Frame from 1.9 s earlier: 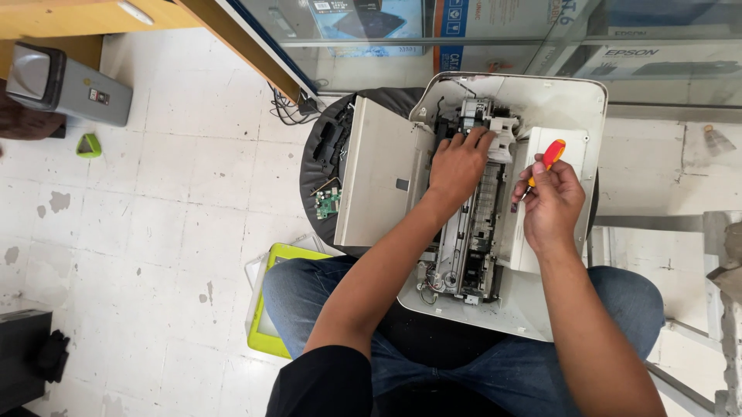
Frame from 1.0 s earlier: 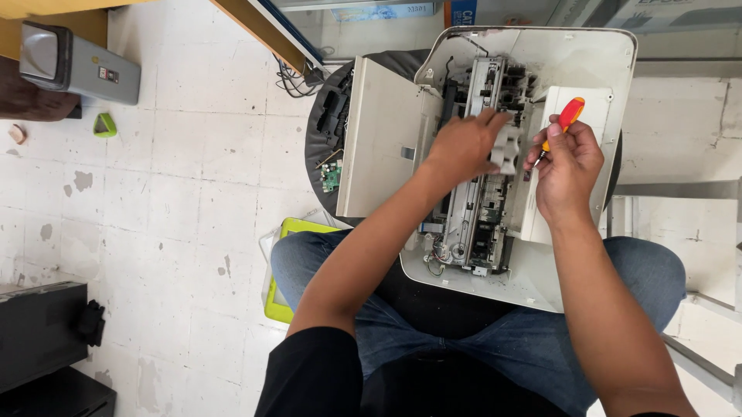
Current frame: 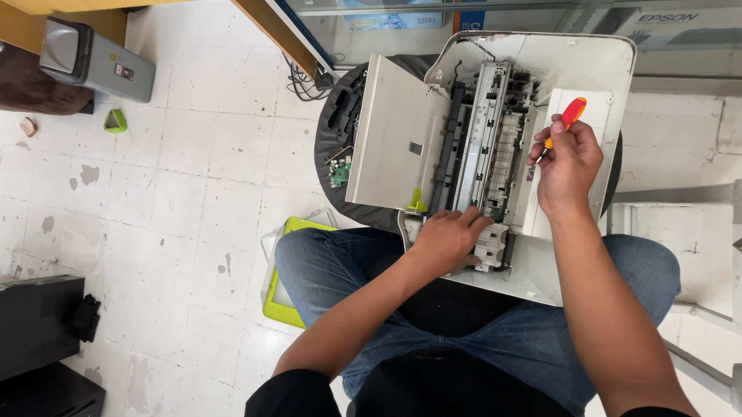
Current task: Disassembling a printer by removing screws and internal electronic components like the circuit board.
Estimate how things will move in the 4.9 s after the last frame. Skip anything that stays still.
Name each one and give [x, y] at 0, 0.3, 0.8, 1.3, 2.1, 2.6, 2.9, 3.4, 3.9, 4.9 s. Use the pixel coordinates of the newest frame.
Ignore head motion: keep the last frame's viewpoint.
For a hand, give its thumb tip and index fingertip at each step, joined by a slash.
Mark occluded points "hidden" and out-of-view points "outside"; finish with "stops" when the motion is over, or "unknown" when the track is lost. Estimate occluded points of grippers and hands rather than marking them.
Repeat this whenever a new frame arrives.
red and yellow screwdriver: [562, 125] [563, 126] [567, 130] [567, 136] [565, 137] [560, 140] stops
white printer cartridge carriage: [490, 246] [500, 194] [516, 104] [518, 95] stops
left hand: [477, 263]/[488, 220] [485, 212]/[494, 179] [500, 117]/[497, 80] [475, 112]/[481, 88] [480, 124]/[473, 96] [491, 159]/[491, 141] [485, 194]/[482, 172] [461, 206]/[464, 193] [471, 212]/[473, 206] [476, 218]/[469, 201]
right hand: [557, 123]/[556, 120] [559, 123]/[558, 121] [563, 128]/[561, 125] [562, 133]/[560, 130] [560, 133]/[556, 131] [555, 137]/[552, 134] [555, 137]/[553, 133] [553, 138]/[550, 134] stops

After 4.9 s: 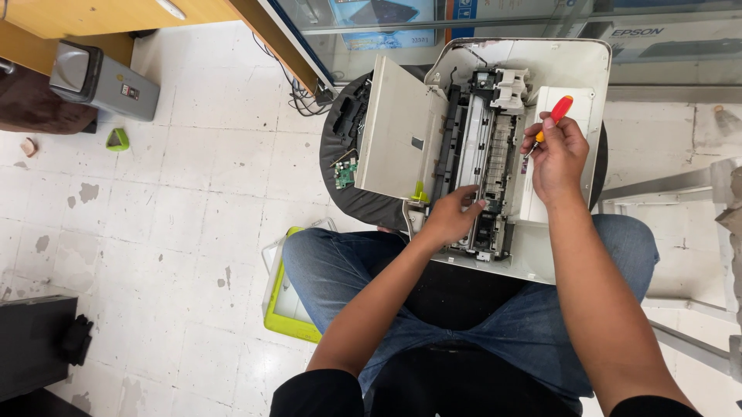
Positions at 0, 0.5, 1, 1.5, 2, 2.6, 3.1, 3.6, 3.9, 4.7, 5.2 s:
white printer cartridge carriage: [510, 90] [510, 90] [510, 90] [510, 98] [505, 121] [507, 109] [506, 115] [502, 141] [512, 99] [500, 144] [509, 103]
left hand: [483, 200]/[474, 188] [475, 194]/[469, 184] [471, 200]/[462, 201] [470, 185]/[463, 193] [468, 173]/[464, 182] [469, 189]/[463, 197] [468, 178]/[466, 186] [467, 161]/[465, 169] [463, 197]/[463, 205] [464, 159]/[463, 167] [461, 192]/[462, 201]

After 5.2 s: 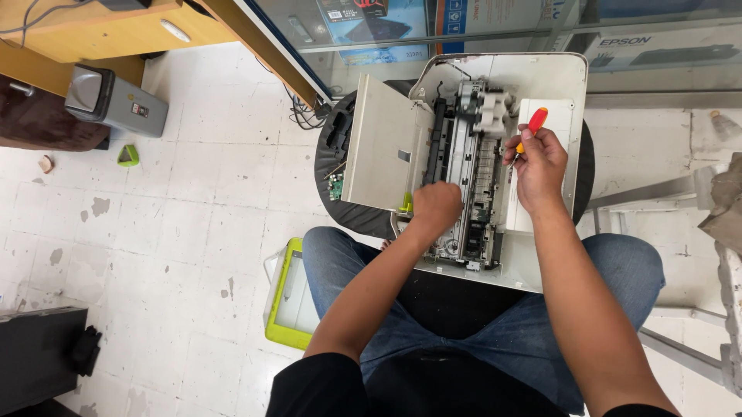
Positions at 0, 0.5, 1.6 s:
white printer cartridge carriage: [492, 114] [488, 150] [485, 180]
left hand: [448, 201]/[449, 210] [466, 153]/[467, 119] [472, 192]/[481, 163]

